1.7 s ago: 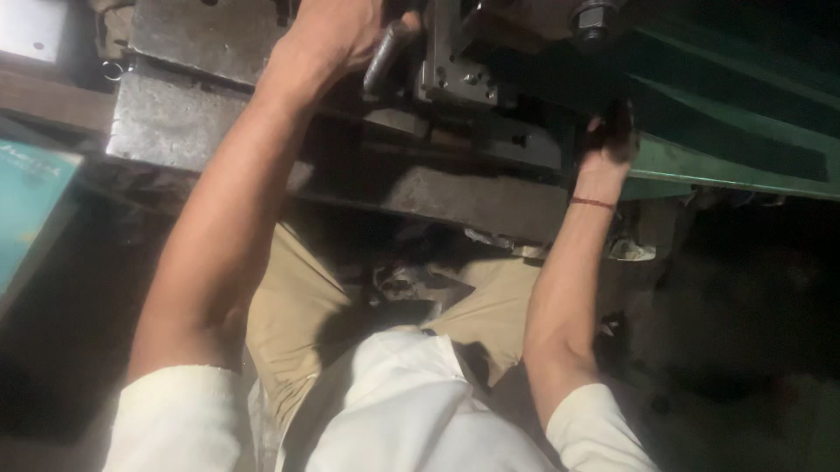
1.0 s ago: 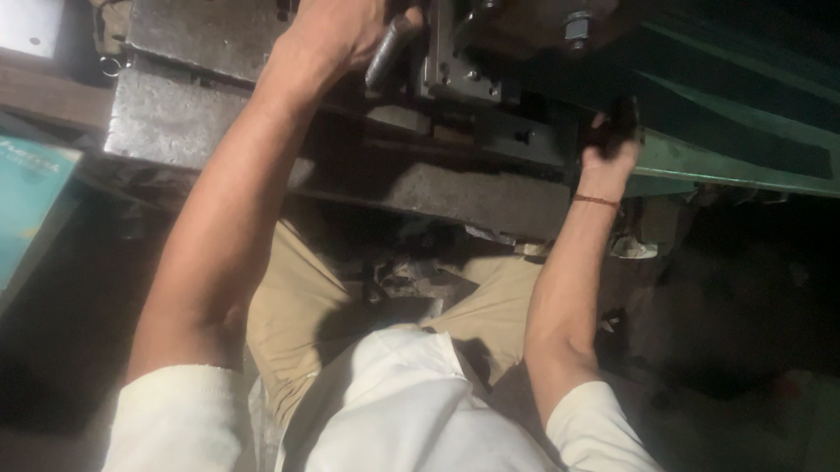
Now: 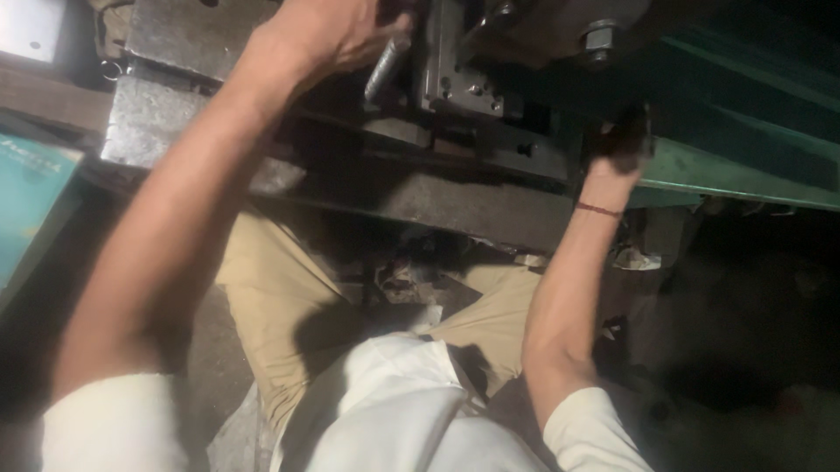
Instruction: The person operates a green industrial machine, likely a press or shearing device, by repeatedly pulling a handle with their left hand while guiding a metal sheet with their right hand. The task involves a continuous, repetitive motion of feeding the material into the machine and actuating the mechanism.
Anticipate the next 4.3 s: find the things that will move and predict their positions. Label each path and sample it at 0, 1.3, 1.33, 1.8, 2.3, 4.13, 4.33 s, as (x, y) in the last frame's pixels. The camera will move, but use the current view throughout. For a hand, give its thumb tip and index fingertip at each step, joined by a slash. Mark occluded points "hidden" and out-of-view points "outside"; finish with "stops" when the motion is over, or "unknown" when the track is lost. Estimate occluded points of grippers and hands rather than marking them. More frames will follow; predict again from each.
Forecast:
left hand: (402, 27)/(372, 8) (419, 23)/(376, 15) (419, 23)/(376, 15) (416, 24)/(372, 19) (415, 14)/(388, 12) (419, 21)/(394, 16) (415, 22)/(374, 14)
right hand: (648, 123)/(641, 102) (634, 115)/(617, 99) (635, 115)/(617, 100) (633, 120)/(624, 98) (631, 120)/(627, 100) stops

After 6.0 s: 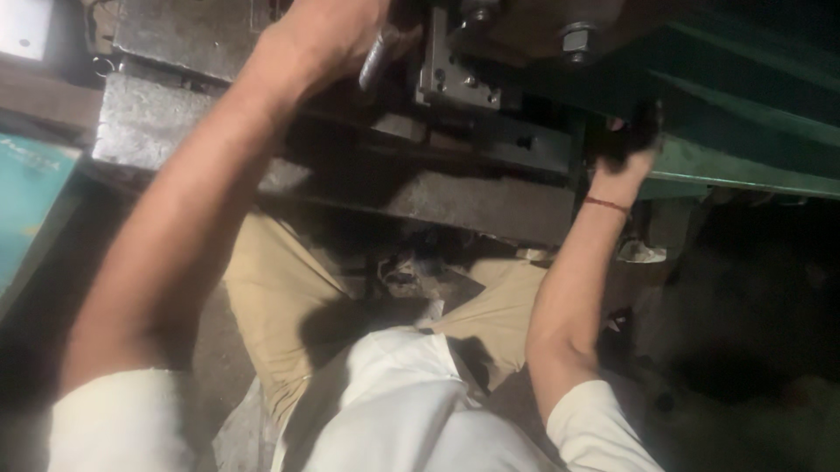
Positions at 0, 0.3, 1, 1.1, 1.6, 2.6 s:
right hand: (666, 115)/(656, 91) (662, 121)/(660, 98) (643, 114)/(636, 90) (644, 116)/(636, 88) (635, 115)/(629, 89) (645, 106)/(630, 87)

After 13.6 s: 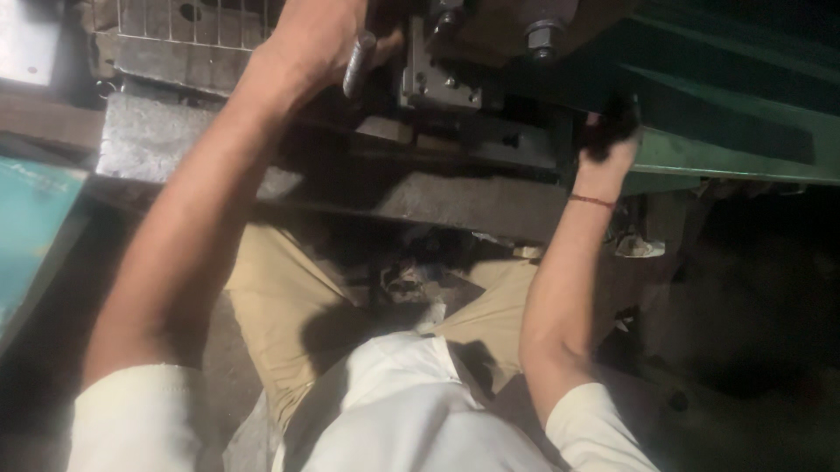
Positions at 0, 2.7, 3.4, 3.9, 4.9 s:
long dark metal sheet: (639, 102) (626, 101) (622, 99) stops
right hand: (634, 100)/(622, 85) (616, 101)/(607, 85) (604, 98)/(598, 84) (602, 102)/(593, 88) (601, 101)/(589, 85)

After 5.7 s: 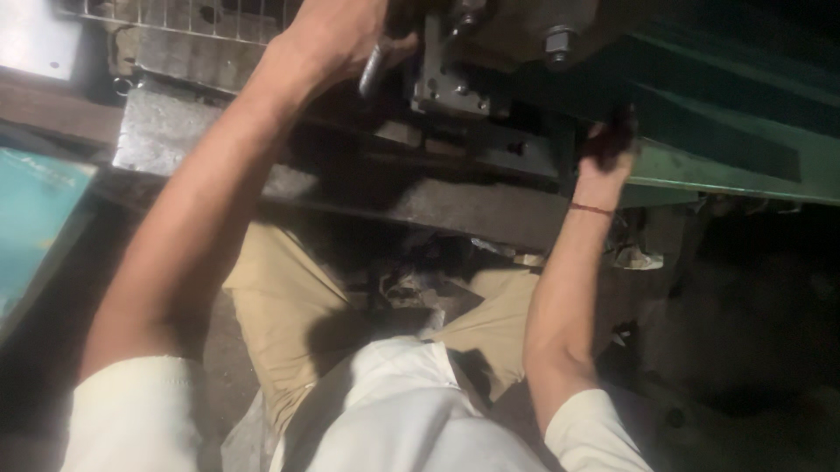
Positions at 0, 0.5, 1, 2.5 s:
left hand: (412, 41)/(396, 7) (415, 36)/(374, 23) unknown
right hand: (629, 121)/(623, 106) (610, 107)/(598, 87) (602, 112)/(593, 94) (636, 119)/(626, 104)

